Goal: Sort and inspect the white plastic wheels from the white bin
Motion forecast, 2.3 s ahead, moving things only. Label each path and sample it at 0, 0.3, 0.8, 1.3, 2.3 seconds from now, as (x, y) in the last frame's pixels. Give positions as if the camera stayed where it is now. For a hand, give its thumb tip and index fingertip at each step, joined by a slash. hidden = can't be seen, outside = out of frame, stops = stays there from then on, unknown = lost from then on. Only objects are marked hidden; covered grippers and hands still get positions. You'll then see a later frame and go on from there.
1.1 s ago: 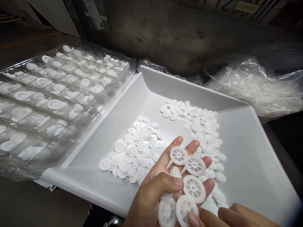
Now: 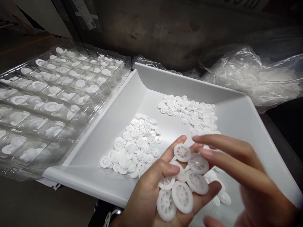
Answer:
handful of white plastic wheels: (182, 182) (181, 193) (186, 189) (189, 188) (176, 189)
left hand: (181, 166)/(181, 138) (184, 172)/(191, 160) (195, 178)/(217, 148) (192, 187)/(214, 159) (183, 170)/(193, 151)

